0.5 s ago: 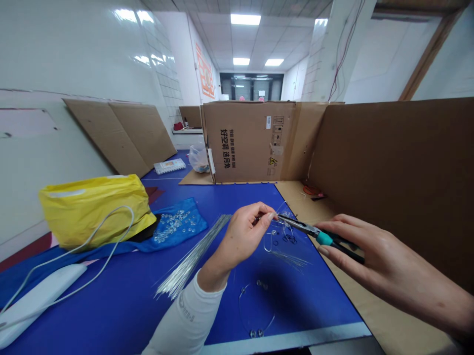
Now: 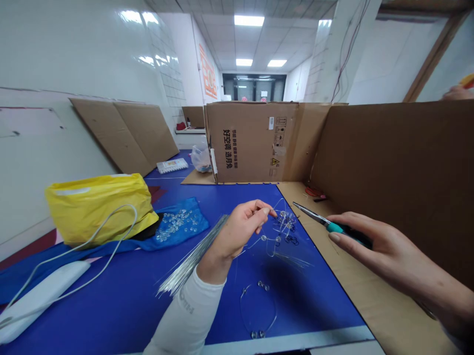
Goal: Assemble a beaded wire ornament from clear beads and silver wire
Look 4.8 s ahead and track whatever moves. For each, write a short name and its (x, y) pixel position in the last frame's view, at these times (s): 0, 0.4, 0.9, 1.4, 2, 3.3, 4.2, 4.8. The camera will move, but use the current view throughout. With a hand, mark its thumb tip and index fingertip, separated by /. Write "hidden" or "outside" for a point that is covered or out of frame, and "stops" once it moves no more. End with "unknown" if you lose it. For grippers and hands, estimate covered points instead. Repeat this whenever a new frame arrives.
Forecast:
green and black pliers: (333, 227) (330, 227) (323, 237) (327, 232) (320, 240) (324, 234) (322, 240) (318, 241)
beaded silver wire ornament: (272, 227) (269, 225) (263, 219) (263, 220) (272, 221) (276, 220) (266, 207) (263, 207)
left hand: (271, 209)/(272, 216) (267, 202)/(268, 211) (256, 192)/(261, 205) (263, 200)/(262, 207) (270, 209)/(273, 214) (273, 213)/(279, 218) (274, 217)/(282, 218) (272, 216)/(279, 220)
right hand: (328, 234)/(321, 225) (325, 231)/(320, 224) (321, 237)/(324, 235) (322, 230)/(322, 228) (317, 248)/(307, 231) (321, 242)/(310, 225) (319, 246)/(308, 233) (315, 246)/(306, 234)

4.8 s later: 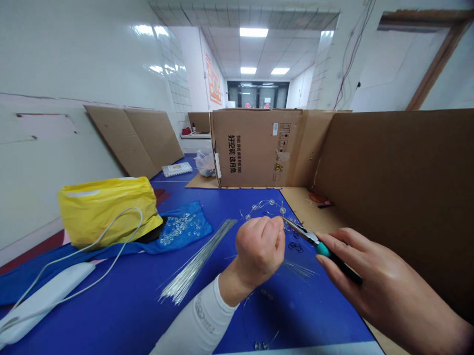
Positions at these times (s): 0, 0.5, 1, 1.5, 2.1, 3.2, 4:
green and black pliers: (323, 248) (326, 245) (335, 237) (341, 247) (334, 242) (323, 239) (337, 242)
beaded silver wire ornament: (267, 213) (279, 220) (275, 222) (269, 226) (274, 221) (280, 221) (268, 218)
left hand: (277, 222)/(284, 227) (277, 215)/(282, 221) (273, 210)/(276, 215) (267, 203)/(270, 212) (272, 211)/(274, 215) (278, 216)/(284, 222) (265, 200)/(268, 208)
right hand: (320, 253)/(311, 242) (324, 253)/(313, 238) (332, 244)/(322, 232) (335, 246)/(335, 245) (330, 249)/(316, 238) (318, 245)/(304, 231) (332, 246)/(329, 241)

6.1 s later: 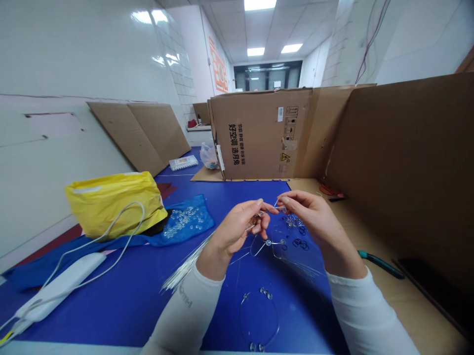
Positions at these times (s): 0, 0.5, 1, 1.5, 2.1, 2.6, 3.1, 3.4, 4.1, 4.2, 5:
beaded silver wire ornament: (268, 227) (267, 224) (263, 213) (254, 202) (253, 201) (254, 202) (253, 202) (252, 202) (249, 200) stops
left hand: (268, 199)/(278, 212) (262, 196)/(276, 210) (249, 190)/(265, 197) (233, 186)/(249, 186) (229, 186)/(246, 185) (228, 187)/(245, 185) (225, 187)/(243, 185) (222, 187)/(242, 185) (220, 186)/(239, 184) (219, 186)/(237, 184) (218, 187)/(235, 184)
right hand: (280, 198)/(278, 202) (285, 192)/(281, 196) (294, 189)/(291, 189) (248, 252)/(239, 235) (266, 239)/(262, 243) (282, 204)/(281, 209) (273, 205)/(278, 222) (268, 219)/(276, 231) (268, 217)/(273, 230) (268, 219)/(272, 229) (270, 211)/(267, 215)

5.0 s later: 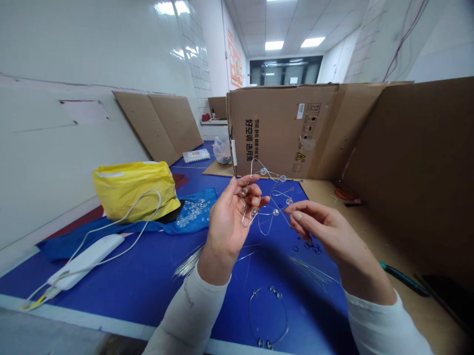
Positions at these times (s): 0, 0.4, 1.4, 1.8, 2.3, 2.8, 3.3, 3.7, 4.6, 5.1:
beaded silver wire ornament: (267, 196) (270, 198) (276, 204) (275, 204) (277, 207) (285, 215) (288, 220) (288, 220) (294, 221) (299, 220)
left hand: (236, 181)/(256, 178) (239, 181)/(259, 180) (249, 183)/(271, 185) (251, 184)/(273, 186) (255, 185)/(277, 190) (270, 191)/(291, 201) (274, 193)/(296, 205) (277, 192)/(296, 205) (276, 189)/(302, 204) (285, 200)/(300, 202)
right hand: (290, 210)/(284, 214) (294, 203)/(281, 196) (293, 200)/(288, 201) (294, 200)/(292, 206) (291, 203)/(292, 196) (296, 202)/(293, 191) (301, 199)/(298, 200) (301, 200)/(299, 201) (306, 196)/(302, 201) (316, 195)/(312, 199)

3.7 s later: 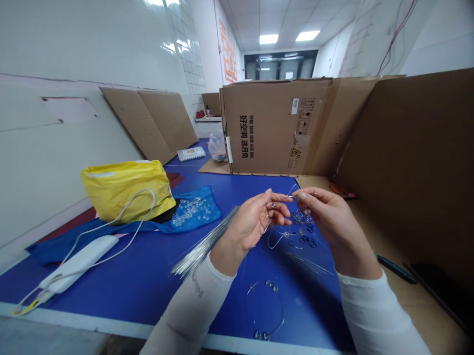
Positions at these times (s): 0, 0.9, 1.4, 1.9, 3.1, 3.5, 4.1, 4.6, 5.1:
beaded silver wire ornament: (283, 215) (289, 216) (294, 216) (296, 214) (300, 216) (299, 216) (288, 213) stops
left hand: (272, 188)/(291, 200) (271, 185)/(297, 200) (280, 196)/(294, 198) (292, 208)/(294, 197) (289, 218)/(294, 198) (287, 208)/(293, 201) (280, 196)/(278, 198) (276, 196)/(280, 198) (279, 206)/(285, 190)
right hand: (295, 195)/(293, 196) (300, 191)/(297, 196) (310, 190)/(306, 194) (312, 190)/(308, 193) (313, 190)/(312, 194) (312, 190)/(310, 193) (305, 193)/(301, 195) stops

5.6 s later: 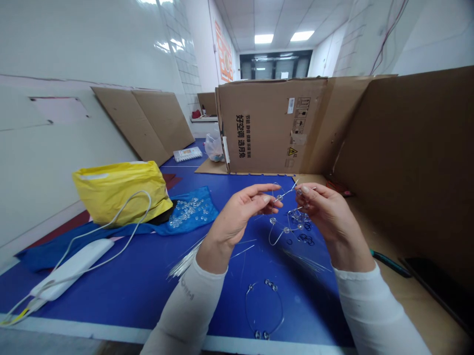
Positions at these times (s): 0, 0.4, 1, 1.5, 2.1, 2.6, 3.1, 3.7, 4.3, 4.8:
beaded silver wire ornament: (285, 212) (284, 214) (283, 214) (279, 212) (277, 211) (276, 208) (278, 210) (275, 206) (269, 200) (264, 195)
left hand: (274, 197)/(280, 189) (277, 197)/(282, 192) (279, 198)/(281, 197) (272, 192)/(278, 197) (267, 188)/(271, 194) (263, 185)/(267, 191) (266, 187)/(270, 193) (263, 184)/(265, 189) (252, 179)/(256, 183) (247, 175)/(251, 179)
right hand: (300, 188)/(297, 191) (299, 190)/(295, 192) (298, 190)/(294, 192) (295, 191)/(289, 195) (297, 188)/(287, 189) (302, 184)/(289, 186) (297, 188)/(292, 181) (292, 192)/(284, 186) (286, 199)/(279, 187) (281, 211)/(276, 187)

